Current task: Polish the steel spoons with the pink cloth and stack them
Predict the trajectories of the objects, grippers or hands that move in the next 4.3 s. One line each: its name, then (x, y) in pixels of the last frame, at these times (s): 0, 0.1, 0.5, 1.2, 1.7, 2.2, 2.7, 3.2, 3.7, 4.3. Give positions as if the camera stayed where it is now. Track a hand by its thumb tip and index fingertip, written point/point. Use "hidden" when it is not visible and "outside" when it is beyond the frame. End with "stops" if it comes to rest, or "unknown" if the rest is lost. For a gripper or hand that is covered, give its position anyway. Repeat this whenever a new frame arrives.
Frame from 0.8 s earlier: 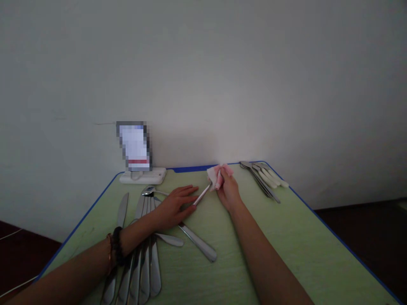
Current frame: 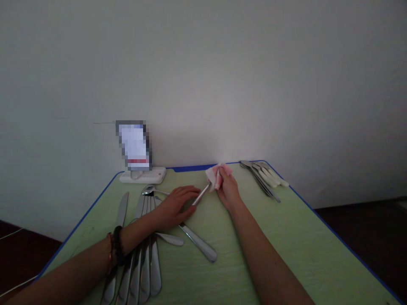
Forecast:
steel spoon: (207, 186) (206, 187) (205, 187) (204, 187) (208, 195) (207, 196) (203, 189) stops
left hand: (194, 208)/(201, 196) (192, 206)/(200, 197) (190, 203)/(200, 194) (189, 206)/(201, 196) (187, 204)/(201, 198) (199, 218)/(202, 198) (192, 205)/(202, 196) (191, 201)/(201, 193) (192, 201)/(199, 193) (196, 206)/(203, 192)
right hand: (218, 166)/(217, 170) (218, 166)/(217, 170) (218, 166)/(217, 170) (217, 167)/(216, 169) (215, 167)/(215, 170) (213, 169)/(213, 168) (215, 169)/(214, 170) (214, 169)/(213, 170) (210, 171)/(210, 170) (210, 166)/(207, 169)

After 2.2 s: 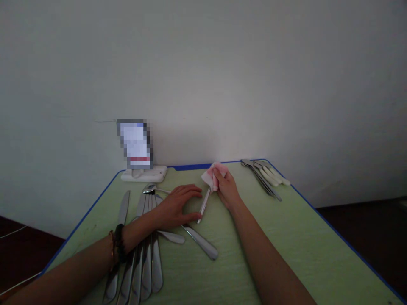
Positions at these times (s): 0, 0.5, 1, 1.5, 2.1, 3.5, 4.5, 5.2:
pink and white cloth: (213, 175) (213, 176) (214, 176) (211, 178) (209, 174) (204, 177) (210, 176) (211, 178)
steel spoon: (208, 194) (204, 188) stops
left hand: (200, 216)/(203, 196) (193, 203)/(203, 194) (192, 200)/(202, 191) (193, 200)/(200, 192) (197, 205)/(204, 190) (198, 204)/(205, 188) (195, 201)/(204, 186) (193, 202)/(203, 188)
right hand: (214, 168)/(214, 167) (216, 167)/(215, 168) (215, 167)/(214, 169) (211, 169)/(211, 168) (211, 164)/(208, 168) (206, 168)/(204, 170) (213, 168)/(211, 166) (212, 172)/(210, 168)

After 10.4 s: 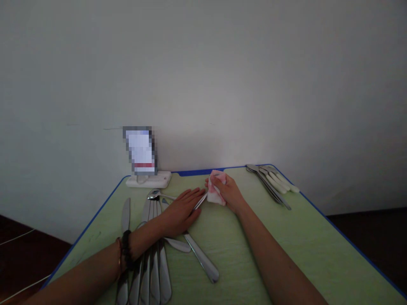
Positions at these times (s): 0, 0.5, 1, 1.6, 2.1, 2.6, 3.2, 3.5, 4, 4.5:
pink and white cloth: (216, 188) (216, 188) (216, 188) (214, 186) (212, 187) (218, 183) (213, 188) (222, 182) (216, 186) (219, 183)
steel spoon: (206, 195) (206, 195) (206, 195) (205, 193) (203, 192) (208, 191) (209, 187) (210, 191) stops
left hand: (199, 210)/(207, 194) (199, 210)/(208, 194) (199, 210)/(207, 195) (200, 207)/(208, 195) (199, 203)/(206, 202) (202, 208)/(204, 213) (198, 199)/(200, 208) (199, 204)/(194, 216) (200, 206)/(195, 218) (198, 204)/(190, 219)
right hand: (211, 176)/(211, 176) (211, 176)/(211, 176) (211, 176)/(211, 175) (218, 169)/(212, 174) (214, 171)/(208, 180) (228, 166)/(219, 175) (217, 171)/(211, 181) (233, 167)/(221, 174) (216, 171)/(212, 176) (225, 167)/(219, 174)

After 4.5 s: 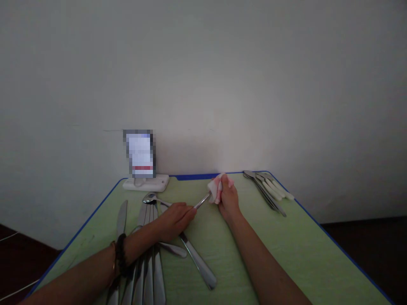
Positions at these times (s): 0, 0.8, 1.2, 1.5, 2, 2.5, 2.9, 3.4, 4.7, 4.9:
left hand: (196, 209)/(187, 224) (197, 210)/(189, 224) (196, 211)/(189, 224) (188, 205)/(181, 222) (197, 207)/(189, 223) (197, 209)/(188, 227) (197, 208)/(188, 226) (196, 211)/(187, 229) (199, 214)/(190, 224) (200, 214)/(190, 225)
right hand: (223, 173)/(217, 179) (226, 172)/(219, 179) (219, 174)/(215, 180) (224, 173)/(217, 178) (219, 174)/(212, 180) (235, 170)/(223, 173) (225, 171)/(215, 176) (227, 170)/(218, 175) (217, 174)/(210, 180) (217, 174)/(211, 180)

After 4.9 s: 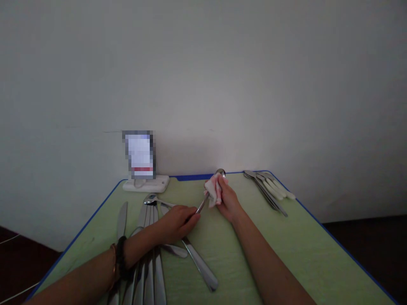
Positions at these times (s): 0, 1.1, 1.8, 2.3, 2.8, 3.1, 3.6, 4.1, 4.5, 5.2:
pink and white cloth: (214, 190) (214, 189) (211, 185) stops
left hand: (200, 215)/(191, 226) (201, 217)/(191, 225) (197, 217)/(189, 223) (198, 222)/(189, 227) (197, 221)/(197, 222) (199, 225)/(207, 211) (199, 226)/(208, 208) (199, 225)/(209, 209) (199, 224)/(208, 208) (198, 212)/(203, 212)

